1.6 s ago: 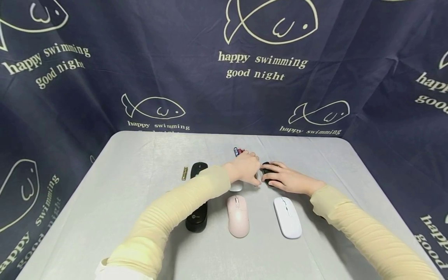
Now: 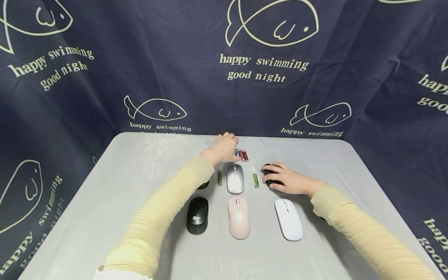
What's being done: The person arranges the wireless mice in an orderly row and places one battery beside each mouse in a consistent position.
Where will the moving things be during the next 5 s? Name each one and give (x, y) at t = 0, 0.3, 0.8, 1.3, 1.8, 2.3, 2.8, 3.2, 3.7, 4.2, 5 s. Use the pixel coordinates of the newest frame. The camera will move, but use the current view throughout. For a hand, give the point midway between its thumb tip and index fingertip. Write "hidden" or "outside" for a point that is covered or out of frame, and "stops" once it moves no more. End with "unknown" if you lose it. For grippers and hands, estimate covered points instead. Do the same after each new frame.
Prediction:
blue battery: (237, 153) (237, 153) (237, 153) (239, 156) (238, 156) (238, 155) (236, 152) (235, 149) (229, 149) (217, 157) (190, 179)
left hand: (243, 152) (243, 151) (244, 153) (243, 155) (242, 155) (241, 155) (240, 150) (239, 149) (234, 152) (222, 158) (195, 179)

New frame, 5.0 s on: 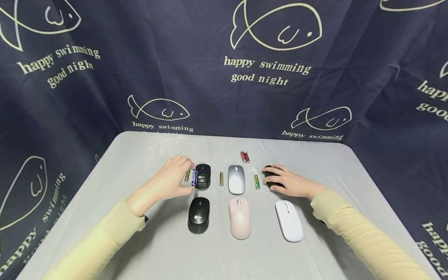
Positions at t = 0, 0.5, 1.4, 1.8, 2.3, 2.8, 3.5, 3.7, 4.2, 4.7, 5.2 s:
blue battery: (194, 178) (186, 191) (181, 203) stops
left hand: (198, 178) (189, 193) (184, 207) (184, 207) (187, 199) (194, 181) (211, 161) (215, 156) (230, 149) (238, 149) (244, 150)

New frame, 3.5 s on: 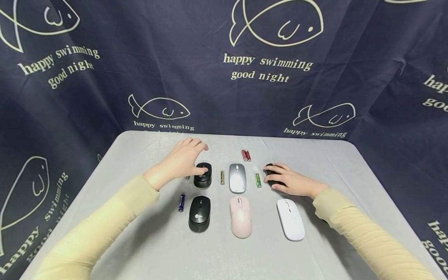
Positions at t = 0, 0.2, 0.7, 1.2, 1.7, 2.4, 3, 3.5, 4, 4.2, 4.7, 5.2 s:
left hand: (211, 160) (215, 155) (230, 148) (239, 148) (245, 149) (250, 152) (249, 155) (248, 156) (247, 152) (246, 150) (245, 151) (242, 155)

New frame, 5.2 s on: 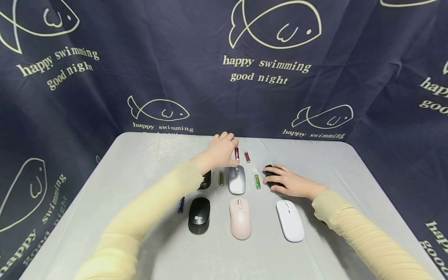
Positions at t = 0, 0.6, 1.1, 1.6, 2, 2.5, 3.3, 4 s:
red battery: (237, 154) (230, 162) (226, 180) (222, 196) (222, 207) (222, 211) stops
left hand: (241, 156) (234, 165) (229, 182) (225, 200) (225, 210) (226, 214) (227, 210) (232, 185)

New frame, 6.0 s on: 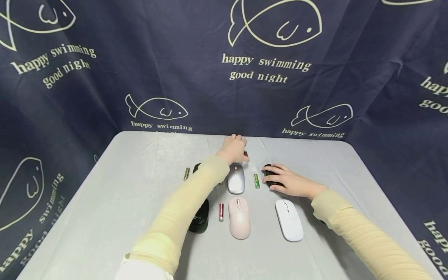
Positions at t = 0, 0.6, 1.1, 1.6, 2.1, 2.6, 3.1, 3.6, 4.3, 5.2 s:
red battery: (246, 155) (246, 155) (248, 157) (248, 156) (251, 154) (252, 154) (254, 158) (259, 171) (263, 198) (265, 217)
left hand: (251, 151) (250, 154) (252, 154) (252, 153) (255, 151) (258, 152) (260, 157) (264, 171) (269, 195) (269, 216)

